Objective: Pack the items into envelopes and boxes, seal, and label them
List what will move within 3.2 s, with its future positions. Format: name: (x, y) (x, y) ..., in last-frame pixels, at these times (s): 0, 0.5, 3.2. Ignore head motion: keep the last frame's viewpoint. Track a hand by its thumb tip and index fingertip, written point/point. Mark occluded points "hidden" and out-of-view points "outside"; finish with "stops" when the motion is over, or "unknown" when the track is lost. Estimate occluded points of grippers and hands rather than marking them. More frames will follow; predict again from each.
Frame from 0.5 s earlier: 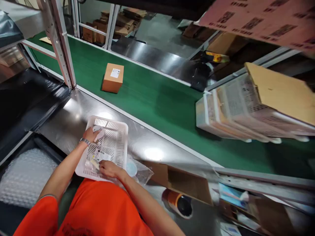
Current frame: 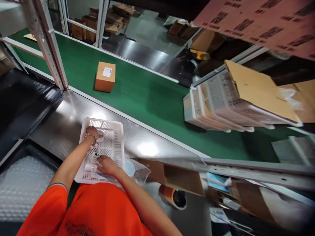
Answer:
round white jar with blue label: (99, 137) (112, 137) (134, 173)
left hand: (101, 137)/(95, 130) (113, 141)/(110, 131) (128, 161)/(130, 162)
right hand: (98, 168)/(97, 162) (131, 158)/(131, 150) (142, 179)/(136, 171)

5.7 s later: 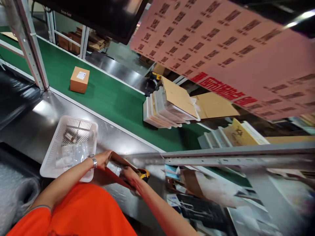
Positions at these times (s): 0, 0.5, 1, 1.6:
small white bottle in clear wrap: (64, 162) hidden hidden (138, 172)
left hand: (109, 172)/(115, 152) (74, 162)/(75, 157) unknown

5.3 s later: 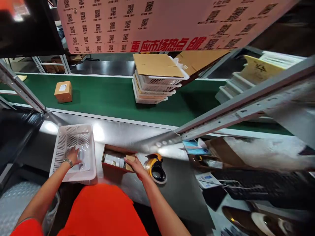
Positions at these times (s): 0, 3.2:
right hand: (125, 157)/(126, 154) (134, 156)/(130, 151)

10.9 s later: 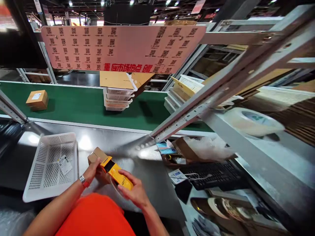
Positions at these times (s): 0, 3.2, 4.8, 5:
narrow brown cardboard box: (102, 164) (108, 167) (106, 163) (106, 163)
yellow and black tape dispenser: (118, 177) (137, 167) stops
white shipping label: (65, 165) (65, 165) (95, 168) (101, 171)
left hand: (99, 156)/(105, 164) (94, 161)/(99, 180) (97, 174)/(95, 176) (105, 179)/(103, 181)
right hand: (118, 185)/(116, 172) (118, 158)/(120, 154) (98, 171)/(98, 173) (106, 184)/(104, 183)

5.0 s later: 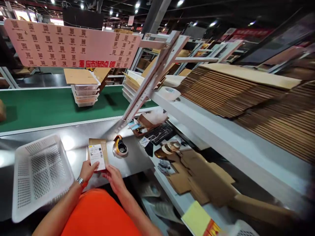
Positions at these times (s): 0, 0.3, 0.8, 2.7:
white shipping label: (97, 157) (111, 166) (125, 177) hidden
left hand: (102, 162)/(100, 166) (114, 169)/(111, 173) (127, 180)/(121, 181) unknown
right hand: (105, 164)/(102, 166) (121, 178)/(117, 178) (137, 190)/(129, 187) unknown

